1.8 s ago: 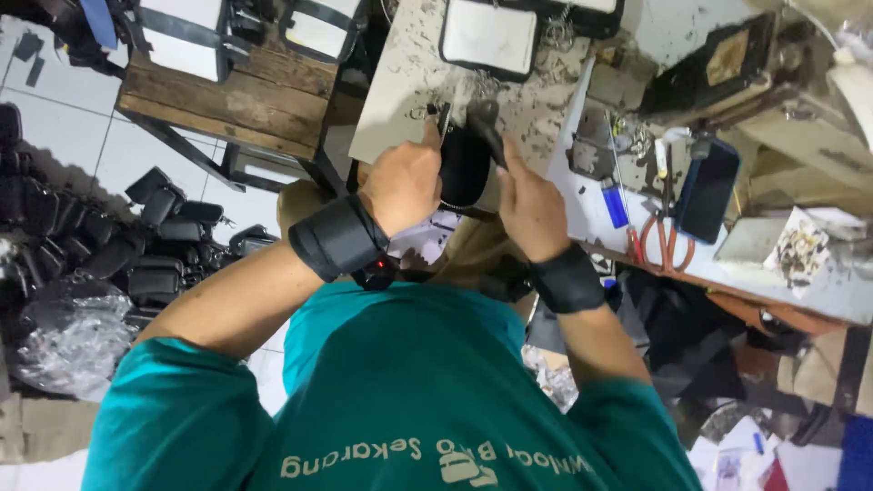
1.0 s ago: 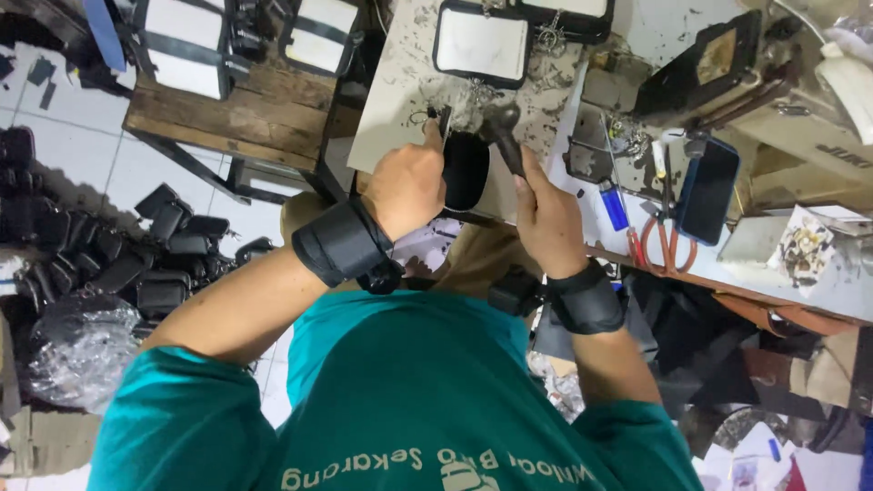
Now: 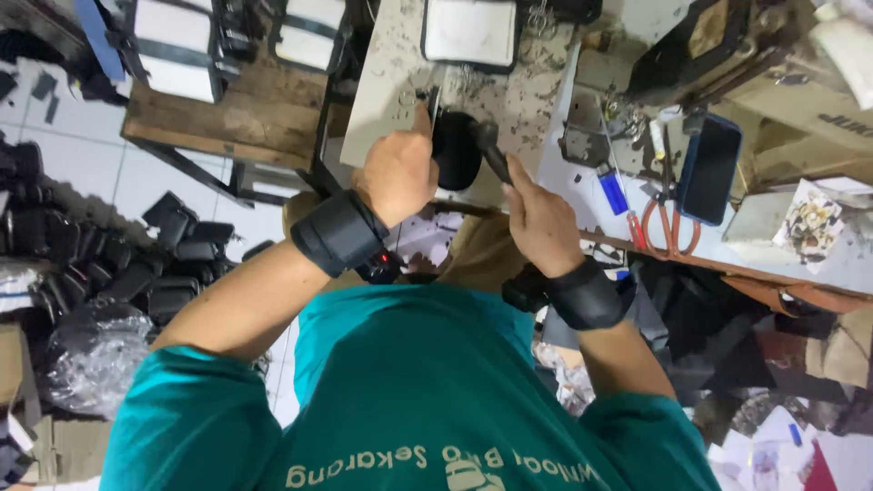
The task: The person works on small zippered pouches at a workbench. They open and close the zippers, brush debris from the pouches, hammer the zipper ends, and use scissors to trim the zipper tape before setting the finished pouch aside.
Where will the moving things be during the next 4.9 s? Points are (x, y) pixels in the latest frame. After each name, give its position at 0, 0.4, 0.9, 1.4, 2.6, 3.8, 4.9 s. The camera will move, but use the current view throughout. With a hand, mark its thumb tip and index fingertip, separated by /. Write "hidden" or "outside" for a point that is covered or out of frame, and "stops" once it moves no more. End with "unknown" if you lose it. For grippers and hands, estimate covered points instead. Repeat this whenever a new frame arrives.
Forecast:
black zippered pouch: (454, 147) (454, 138) (451, 142) (428, 126) (482, 144) (478, 159) (480, 153)
dark hammer: (498, 164) (497, 179) (484, 195) (522, 155) (552, 125) stops
left hand: (430, 154)/(423, 151) (432, 148)/(420, 158) (432, 149)/(416, 161) (399, 134)/(399, 94) (457, 149)/(483, 95) (429, 160)/(460, 119) (444, 163)/(484, 113)
right hand: (514, 193)/(510, 159) (508, 211)/(509, 173) (494, 220)/(495, 187) (532, 186)/(536, 147) (524, 173)/(576, 137) (505, 144)/(506, 144) (513, 148)/(511, 138)

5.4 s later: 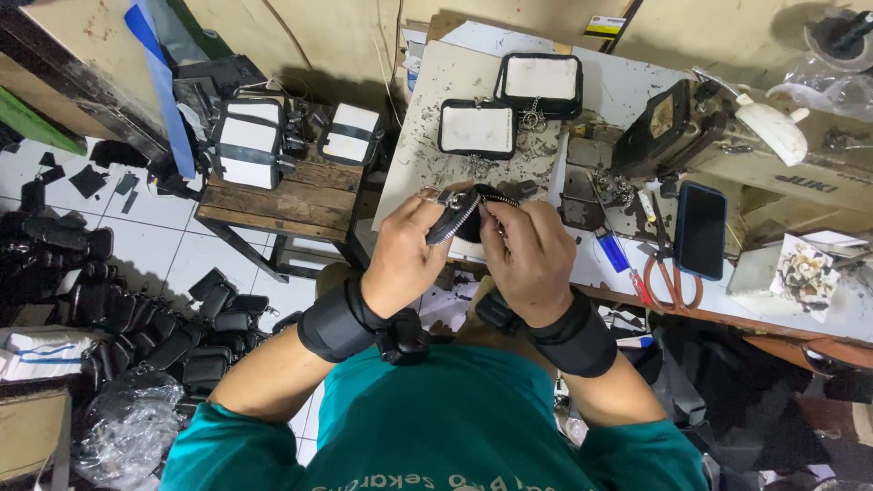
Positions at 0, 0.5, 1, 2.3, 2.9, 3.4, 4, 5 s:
black zippered pouch: (468, 215) (469, 214) (467, 224) (466, 224) (448, 208) (452, 200) (463, 252) (428, 240)
left hand: (443, 223)/(453, 215) (443, 222)/(446, 218) (466, 196)/(463, 206) (462, 192)/(454, 205) (436, 164)/(437, 178) (407, 166)/(429, 130) (452, 316)/(487, 187) (448, 276)/(443, 204)
right hand: (494, 205)/(494, 203) (491, 207)/(493, 204) (493, 191)/(486, 191) (476, 182)/(487, 184) (480, 237)/(504, 199) (414, 275)/(470, 178) (454, 282)/(447, 207) (631, 276)/(636, 263)

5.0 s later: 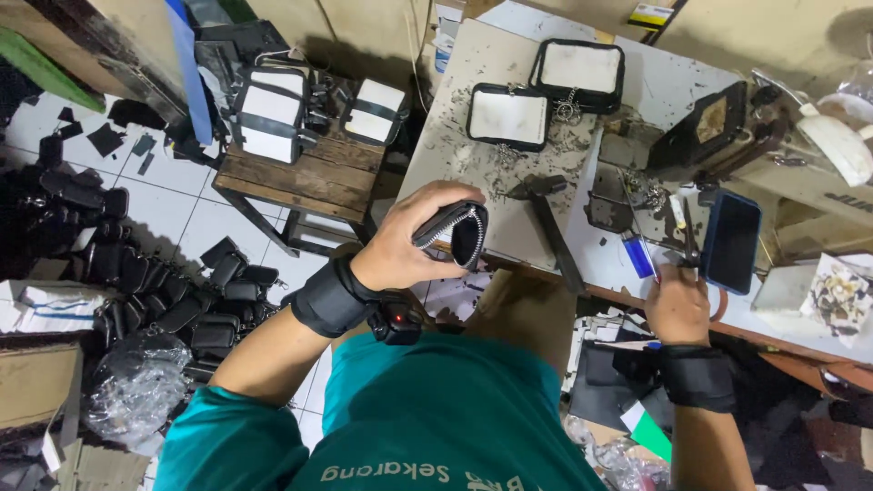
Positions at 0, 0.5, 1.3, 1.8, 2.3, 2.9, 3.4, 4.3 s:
black zippered pouch: (457, 230) (448, 224) (450, 221) (457, 235) (463, 241) (468, 228) (469, 233) (467, 216)
long red-handled screwdriver: (644, 248) (652, 267) (591, 258) (569, 251) (575, 252) stops
left hand: (473, 269)/(476, 194) (463, 252)/(469, 193) (459, 244)/(466, 187) (468, 268)/(480, 199) (474, 267)/(491, 201) (481, 260)/(489, 190) (490, 266)/(494, 194) (492, 251)/(482, 174)
right hand: (653, 282)/(660, 270) (673, 292)/(674, 303) (645, 273)/(644, 282) (599, 259)/(602, 284) (601, 257)/(610, 279) (609, 254)/(620, 267) (611, 259)/(620, 269) (609, 255)/(624, 260)

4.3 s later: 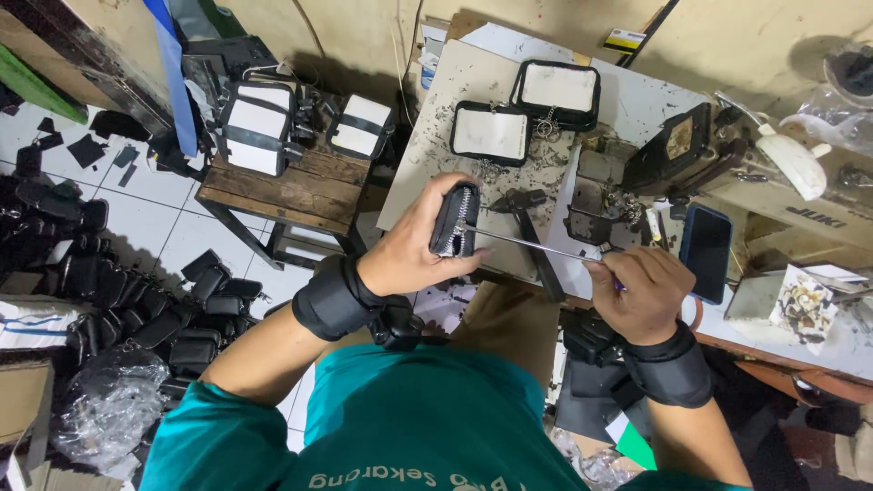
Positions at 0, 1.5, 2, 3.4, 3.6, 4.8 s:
black zippered pouch: (457, 221) (441, 218) (437, 216) (439, 216) (438, 215) (443, 221)
long red-handled screwdriver: (562, 252) (506, 281) stops
left hand: (481, 254)/(470, 181) (465, 224)/(438, 182) (459, 221)/(428, 177) (463, 224)/(434, 175) (462, 227)/(434, 175) (465, 234)/(440, 183)
right hand: (591, 258)/(604, 263) (527, 307)/(526, 290) (518, 304)/(517, 288) (528, 299)/(521, 283) (526, 297)/(519, 284) (525, 292)/(518, 282)

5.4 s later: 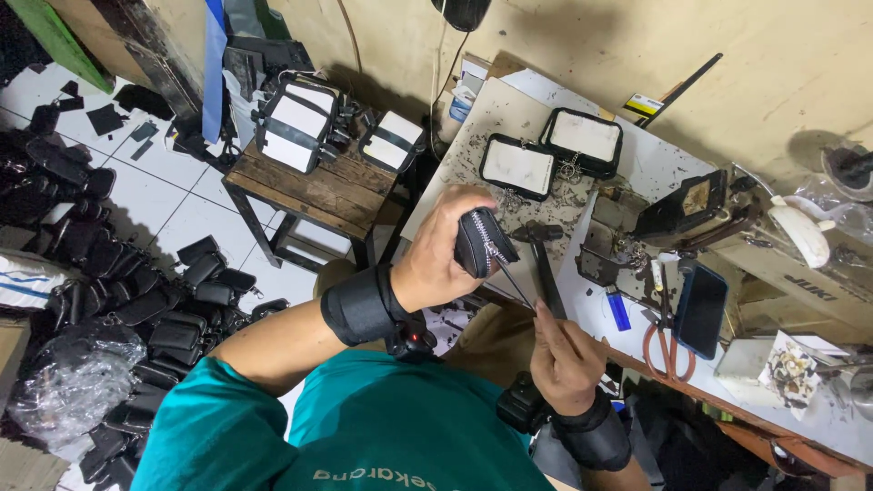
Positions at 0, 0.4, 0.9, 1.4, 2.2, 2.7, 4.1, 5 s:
black zippered pouch: (484, 241) (479, 232) (482, 241) (481, 238) (485, 241) (483, 241) (470, 234) (469, 226)
left hand: (494, 253)/(490, 203) (493, 242)/(488, 192) (495, 251)/(494, 206) (500, 255)/(492, 201) (496, 258)/(497, 205) (493, 258)/(495, 205) (489, 248)/(473, 194) (492, 242)/(469, 181)
right hand: (542, 316)/(539, 304) (545, 320)/(544, 305) (544, 320)/(543, 310) (553, 319)/(548, 307) (552, 322)/(550, 308) (554, 322)/(549, 309) (561, 317)/(547, 305) (558, 317)/(545, 306)

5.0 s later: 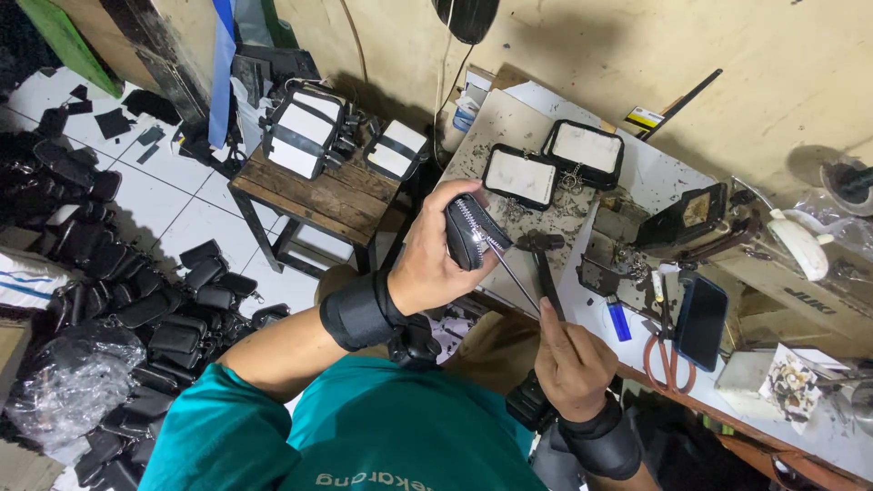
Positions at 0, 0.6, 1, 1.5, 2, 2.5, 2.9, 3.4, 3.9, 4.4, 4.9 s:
black zippered pouch: (473, 230) (472, 228) (471, 211) (458, 206) (454, 211) (447, 208) (448, 206) (447, 202) (445, 203) stops
long red-handled screwdriver: (531, 299) (527, 298) (524, 281) (519, 282) (506, 269) (502, 272) (496, 263) (491, 255) (485, 251) stops
left hand: (495, 246)/(474, 186) (493, 245)/(473, 190) (505, 238)/(470, 177) (477, 231)/(466, 157) (473, 231)/(457, 165) (468, 222)/(451, 160) (471, 222)/(448, 162) (469, 212)/(440, 152) (467, 212)/(440, 153) (464, 214)/(441, 155) (459, 223)/(439, 159)
right hand: (559, 322)/(546, 310) (555, 321)/(545, 305) (551, 313)/(538, 290) (557, 328)/(530, 295) (534, 319)/(511, 277) (530, 327)/(510, 282) (530, 312)/(500, 268) (517, 302)/(493, 265) (515, 300)/(491, 259) (507, 300)/(482, 264) (510, 300)/(483, 264)

